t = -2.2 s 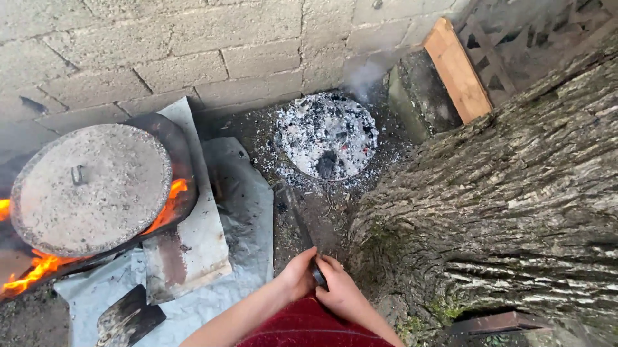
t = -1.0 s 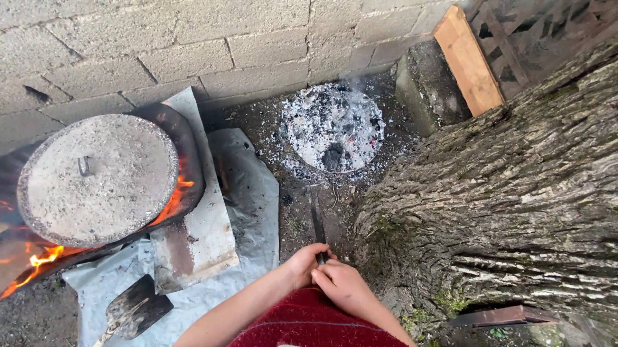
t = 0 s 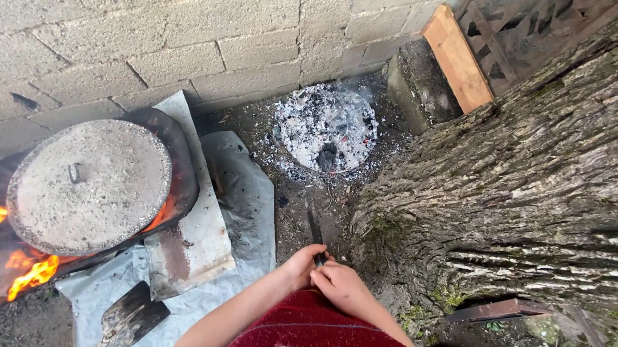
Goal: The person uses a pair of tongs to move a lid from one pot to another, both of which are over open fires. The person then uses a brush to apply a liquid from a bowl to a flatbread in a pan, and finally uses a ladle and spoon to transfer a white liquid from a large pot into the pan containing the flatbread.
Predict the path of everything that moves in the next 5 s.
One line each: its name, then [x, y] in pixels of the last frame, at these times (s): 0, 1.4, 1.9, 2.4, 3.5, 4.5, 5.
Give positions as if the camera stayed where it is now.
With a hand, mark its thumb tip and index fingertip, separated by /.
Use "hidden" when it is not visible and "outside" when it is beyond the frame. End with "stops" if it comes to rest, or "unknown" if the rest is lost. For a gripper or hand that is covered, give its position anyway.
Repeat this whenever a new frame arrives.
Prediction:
dark metal tongs: [315, 229] [317, 232] [317, 233] [318, 232] [301, 235] [207, 297] [191, 301]
left hand: [326, 248]/[328, 257] [329, 250]/[332, 260] [328, 251]/[329, 259] [328, 251]/[329, 260] [314, 247]/[323, 255] [227, 288]/[235, 293] [216, 294]/[222, 299]
right hand: [313, 272]/[319, 289] [315, 275]/[323, 293] [315, 276]/[321, 294] [315, 277]/[322, 295] [311, 283]/[325, 296] [225, 343]/[238, 336] outside/[219, 344]

